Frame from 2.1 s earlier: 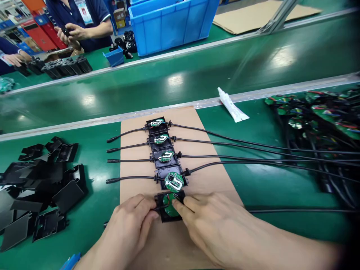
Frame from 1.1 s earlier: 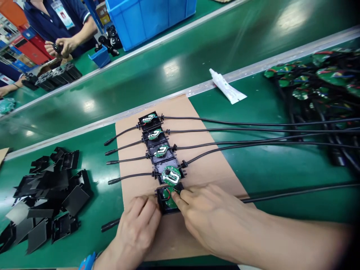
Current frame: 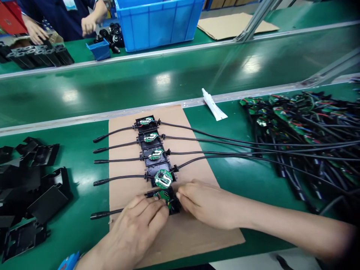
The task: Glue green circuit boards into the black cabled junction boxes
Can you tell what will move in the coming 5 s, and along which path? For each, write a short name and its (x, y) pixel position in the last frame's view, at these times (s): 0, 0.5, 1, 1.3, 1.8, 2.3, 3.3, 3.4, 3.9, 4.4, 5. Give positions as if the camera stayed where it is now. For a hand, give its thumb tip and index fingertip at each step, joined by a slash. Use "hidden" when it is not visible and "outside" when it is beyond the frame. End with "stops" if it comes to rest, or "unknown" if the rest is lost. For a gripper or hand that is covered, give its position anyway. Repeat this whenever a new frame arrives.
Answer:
left hand: (153, 219)/(171, 209) (157, 226)/(173, 199) (164, 230)/(174, 197) (147, 195)/(158, 184) (139, 182)/(145, 187) (144, 176)/(148, 180) (136, 184)/(149, 179) (139, 184)/(153, 176) (148, 189)/(160, 187) (155, 191)/(168, 181) (143, 174)/(155, 165)
right hand: (180, 194)/(188, 210) (183, 196)/(182, 195) (182, 199)/(181, 204) (185, 179)/(181, 179) (194, 186)/(191, 194) (176, 180)/(170, 179) (171, 183)/(165, 181) (177, 185)/(168, 179) (179, 174)/(180, 181) (178, 176)/(176, 180) (178, 164)/(173, 166)

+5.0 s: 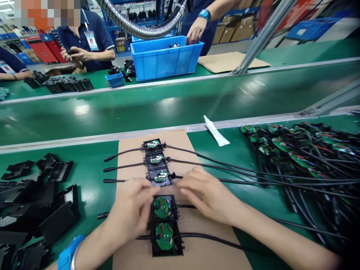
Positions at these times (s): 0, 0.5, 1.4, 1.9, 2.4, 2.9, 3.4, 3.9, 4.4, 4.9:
left hand: (149, 197)/(160, 188) (143, 184)/(146, 186) (145, 177)/(149, 181) (144, 180)/(142, 186) (135, 190)/(153, 177) (154, 188)/(161, 189) (153, 190)/(163, 186) (152, 191)/(166, 178) (153, 192)/(167, 182) (154, 194)/(169, 182)
right hand: (182, 189)/(177, 190) (183, 180)/(178, 184) (167, 186)/(163, 184) (167, 188)/(165, 188) (168, 193)/(167, 189) (177, 185)/(174, 184) (176, 176)/(180, 186) (173, 176)/(179, 184) (175, 180)/(175, 182) (175, 177)/(175, 184)

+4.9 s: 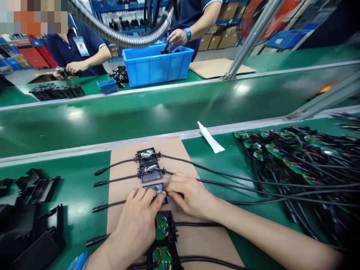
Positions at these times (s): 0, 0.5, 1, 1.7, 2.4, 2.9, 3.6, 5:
black cabled junction box with green circuit board: (150, 171) (153, 171) (151, 172) (151, 176) (151, 176) (154, 175) (155, 174) (151, 180)
left hand: (149, 212)/(166, 196) (131, 176)/(136, 175) (138, 175)/(141, 175) (134, 182)/(138, 182) (134, 188)/(146, 175) (148, 181)/(152, 184) (146, 184)/(158, 180) (137, 154)/(136, 157)
right hand: (171, 192)/(171, 200) (172, 174)/(165, 173) (165, 175)/(161, 174) (160, 181)/(157, 183) (162, 182)/(156, 180) (165, 180)/(168, 183) (165, 176)/(166, 180) (157, 153)/(160, 157)

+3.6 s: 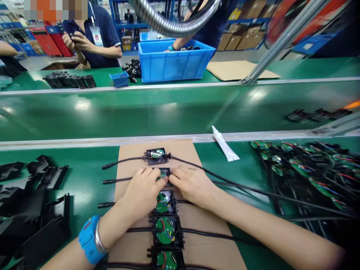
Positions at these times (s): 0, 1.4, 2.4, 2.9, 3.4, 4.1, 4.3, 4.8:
black cabled junction box with green circuit board: (156, 155) (157, 157) (156, 162) (158, 162) stops
left hand: (154, 185)/(166, 182) (147, 153)/(144, 156) (141, 163)/(144, 167) (143, 172)/(152, 162) (151, 168)/(159, 166) (152, 171)/(160, 169) (151, 171)/(163, 164) (148, 169)/(162, 163)
right hand: (174, 179)/(173, 184) (168, 154)/(169, 159) (163, 168)/(158, 166) (168, 170)/(159, 164) (172, 167)/(172, 171) (169, 167)/(166, 169) (169, 164)/(169, 168) (171, 161)/(170, 167)

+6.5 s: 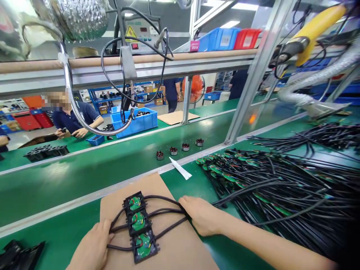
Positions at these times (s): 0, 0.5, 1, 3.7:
black cabled junction box with green circuit board: (144, 245) (109, 179) (95, 175) (95, 175)
black cabled junction box with green circuit board: (138, 221) (107, 169) (91, 169) (91, 169)
black cabled junction box with green circuit board: (134, 203) (105, 163) (89, 164) (89, 164)
left hand: (106, 234)/(111, 234) (87, 177)/(85, 174) (43, 192)/(41, 184) outside

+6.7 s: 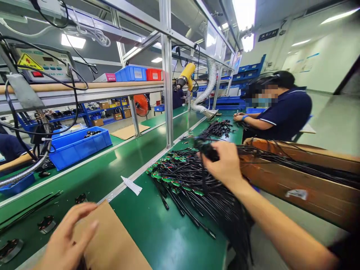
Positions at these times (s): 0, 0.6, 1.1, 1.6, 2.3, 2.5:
bunch of green circuit boards with black cables: (209, 150) outside outside outside outside outside
left hand: (94, 224)/(94, 210) outside outside outside/(79, 264) unknown
right hand: (200, 151)/(208, 147) (177, 228)/(162, 204) (113, 236)/(121, 241) (49, 242)/(65, 252) (147, 173)/(159, 172) (137, 202)/(143, 195)

